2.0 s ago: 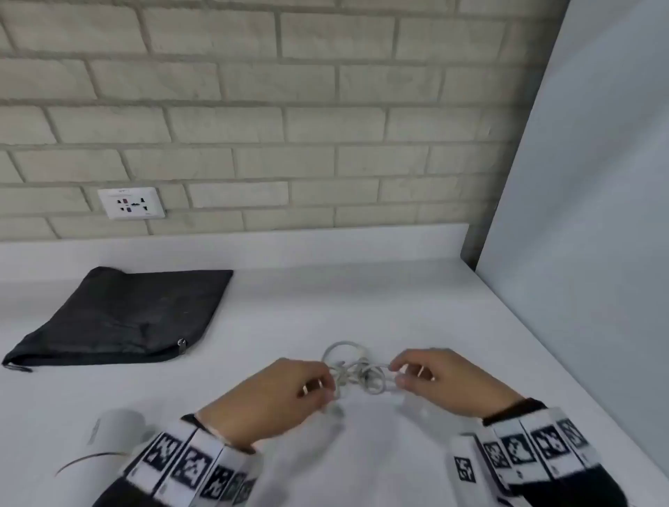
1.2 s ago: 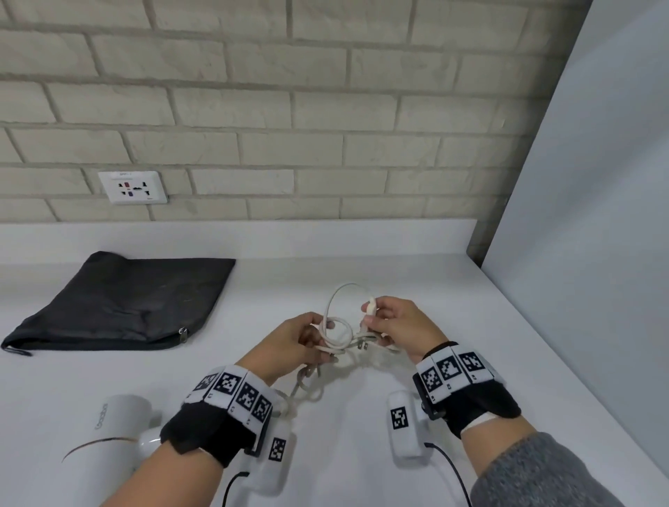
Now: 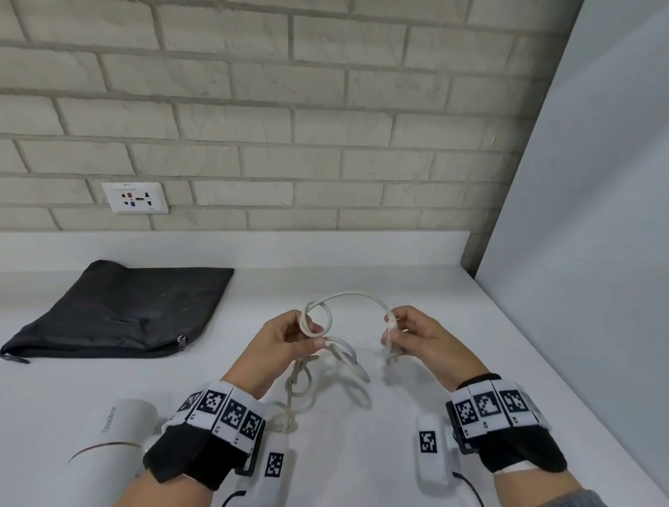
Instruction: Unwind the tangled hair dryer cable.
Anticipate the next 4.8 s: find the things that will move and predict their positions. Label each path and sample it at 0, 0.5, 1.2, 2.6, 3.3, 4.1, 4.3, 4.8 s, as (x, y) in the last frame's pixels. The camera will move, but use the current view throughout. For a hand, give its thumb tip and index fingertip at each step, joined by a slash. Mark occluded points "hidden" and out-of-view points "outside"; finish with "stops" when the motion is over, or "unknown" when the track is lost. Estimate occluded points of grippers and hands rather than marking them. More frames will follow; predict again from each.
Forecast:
white hair dryer cable: (329, 343) (338, 347) (338, 345) (365, 368) (364, 337) (336, 342) (327, 350) (329, 347)
left hand: (323, 343)/(320, 332) (332, 321)/(342, 340) (304, 304)/(301, 319) (358, 338)/(355, 358) (366, 346)/(378, 325) (236, 271)/(240, 267) (271, 272)/(273, 282) (240, 255)/(251, 255)
right hand: (388, 330)/(381, 325) (378, 325)/(358, 309) (372, 327)/(366, 338) (390, 298)/(382, 303) (377, 301)/(366, 296) (398, 324)/(403, 346) (399, 322)/(398, 346) (397, 327)/(400, 358)

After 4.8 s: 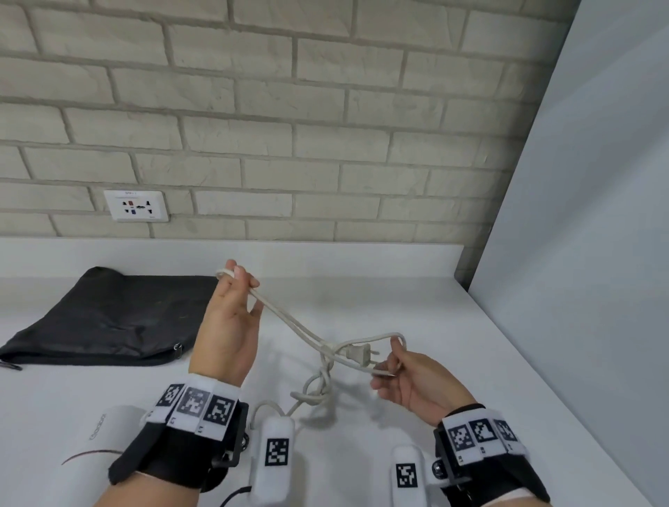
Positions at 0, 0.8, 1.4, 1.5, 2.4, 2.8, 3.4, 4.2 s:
white hair dryer: (102, 450) (102, 450) (102, 450) (102, 450) (102, 450) (140, 432) hidden hidden
white hair dryer cable: (326, 355) (355, 377) (318, 337) (315, 332) (320, 359) (310, 331) (317, 334) (336, 365)
left hand: (242, 264)/(253, 264) (369, 405)/(368, 374) (321, 324)/(311, 345) (308, 306)/(303, 332) (339, 342)/(340, 343) (271, 288)/(282, 293) (224, 274)/(231, 282) (339, 345)/(340, 355)
right hand: (393, 337)/(396, 367) (399, 313)/(388, 307) (463, 364)/(465, 357) (456, 359)/(456, 360) (338, 331)/(338, 335) (346, 320)/(343, 326) (369, 330)/(371, 339) (367, 330)/(368, 336)

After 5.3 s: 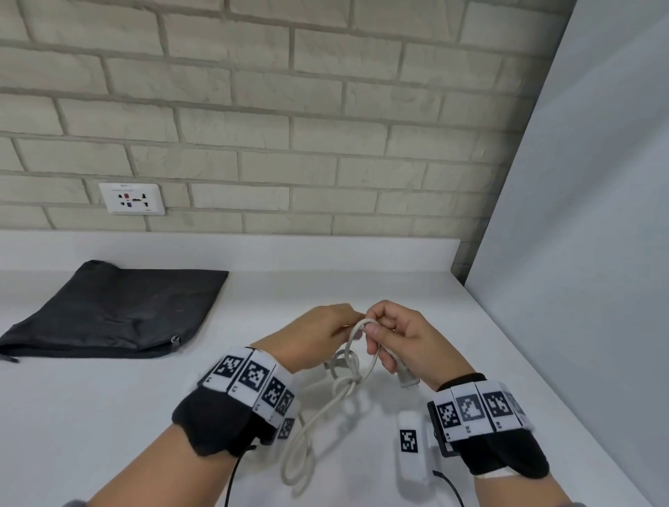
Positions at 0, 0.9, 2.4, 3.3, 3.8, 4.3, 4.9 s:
white hair dryer: hidden (271, 405) hidden (293, 401) (289, 379) (304, 377) (310, 377)
white hair dryer cable: (345, 376) (353, 328) (349, 344) (345, 351) (355, 309) (366, 319) (359, 317)
left hand: (358, 326)/(370, 326) (284, 273)/(285, 267) (348, 310)/(354, 310) (339, 294)/(337, 311) (289, 275)/(292, 294) (315, 263)/(318, 279) (339, 271)/(339, 287)
right hand: (365, 325)/(367, 333) (401, 304)/(392, 298) (357, 331)/(349, 308) (342, 311)/(338, 301) (395, 315)/(413, 308) (412, 324)/(404, 300) (373, 310)/(379, 314)

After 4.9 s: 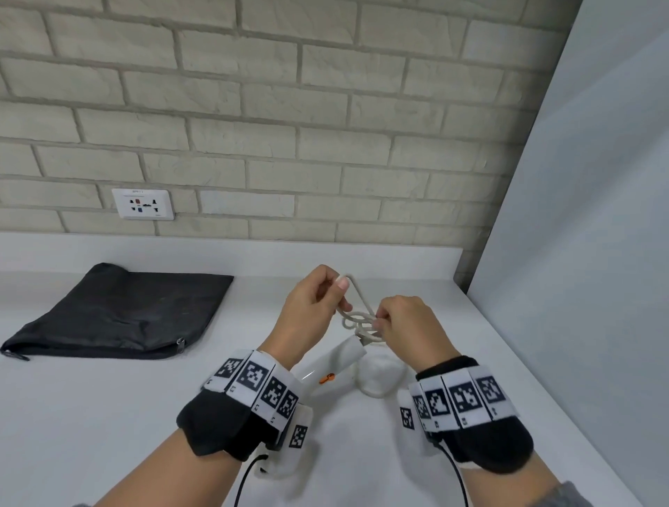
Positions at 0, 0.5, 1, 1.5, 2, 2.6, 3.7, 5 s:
white hair dryer: (311, 378) (300, 381) (291, 380) (286, 384) (279, 379) (276, 373) (269, 376) (235, 404)
white hair dryer cable: (361, 322) (348, 333) (340, 334) (333, 336) (324, 332) (314, 330) (311, 323) (319, 278)
left hand: (341, 276)/(341, 292) (310, 296)/(311, 316) (308, 288)/(315, 306) (305, 290)/(311, 307) (284, 286)/(293, 302) (294, 284)/(302, 300) (294, 298)/(275, 300) (308, 262)/(303, 275)
right hand: (374, 315)/(380, 319) (516, 312)/(518, 306) (450, 325)/(430, 295) (347, 320)/(352, 329) (476, 329)/(480, 310) (327, 331)/(327, 315) (324, 309)/(316, 275) (436, 258)/(428, 261)

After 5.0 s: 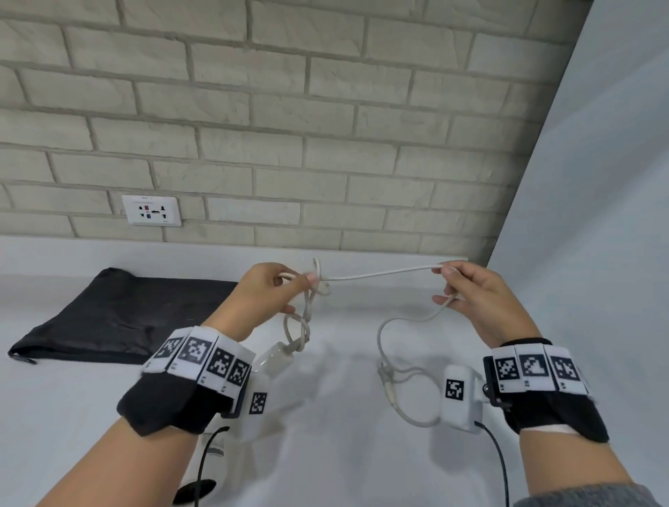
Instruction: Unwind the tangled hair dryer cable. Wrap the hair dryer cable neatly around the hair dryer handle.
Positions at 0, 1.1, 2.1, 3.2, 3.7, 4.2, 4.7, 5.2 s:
white hair dryer: (238, 413) (272, 388) (324, 375) (327, 371) (321, 365) (329, 371) stops
white hair dryer cable: (324, 287) (327, 275) (362, 238) (353, 260) (337, 252) (350, 277) (345, 264) (338, 244)
left hand: (314, 271)/(308, 284) (270, 248)/(269, 234) (247, 232)/(248, 212) (366, 233)/(370, 210) (296, 189)/(300, 210) (290, 200)/(304, 207) (344, 254)/(344, 264) (305, 225)/(311, 245)
right hand: (441, 269)/(433, 272) (378, 259)/(378, 259) (388, 218)/(391, 217) (370, 231)/(384, 231) (368, 236)/(371, 246) (385, 218)/(382, 230) (368, 204)/(377, 198) (404, 221)/(395, 228)

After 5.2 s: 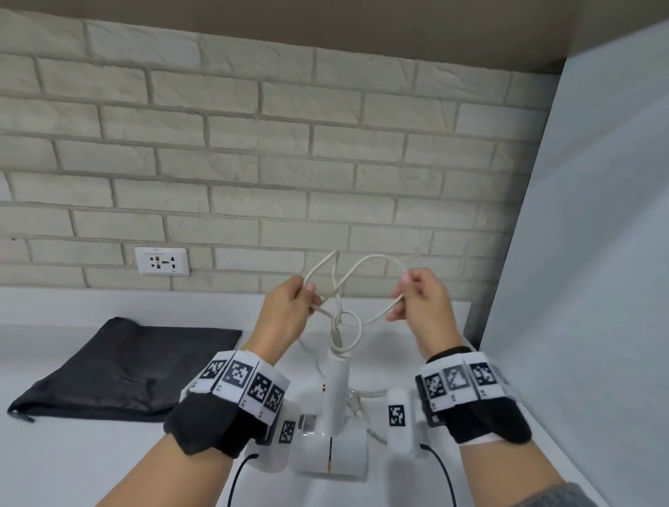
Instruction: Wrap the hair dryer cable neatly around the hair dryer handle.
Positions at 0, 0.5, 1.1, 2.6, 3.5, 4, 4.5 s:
white hair dryer cable: (341, 298) (347, 316) (334, 311) (344, 311) (356, 310) (370, 311) (368, 318)
left hand: (309, 280)/(315, 299) (311, 269)/(317, 290) (311, 273)/(314, 294) (301, 272)/(306, 292) (306, 272)/(309, 295) (279, 276)/(276, 297) (290, 271)/(287, 292)
right hand: (404, 275)/(395, 282) (402, 397)/(404, 363) (350, 303)/(340, 295) (361, 292)/(355, 302) (332, 367)/(329, 372) (525, 275)/(515, 275) (454, 332)/(445, 302)

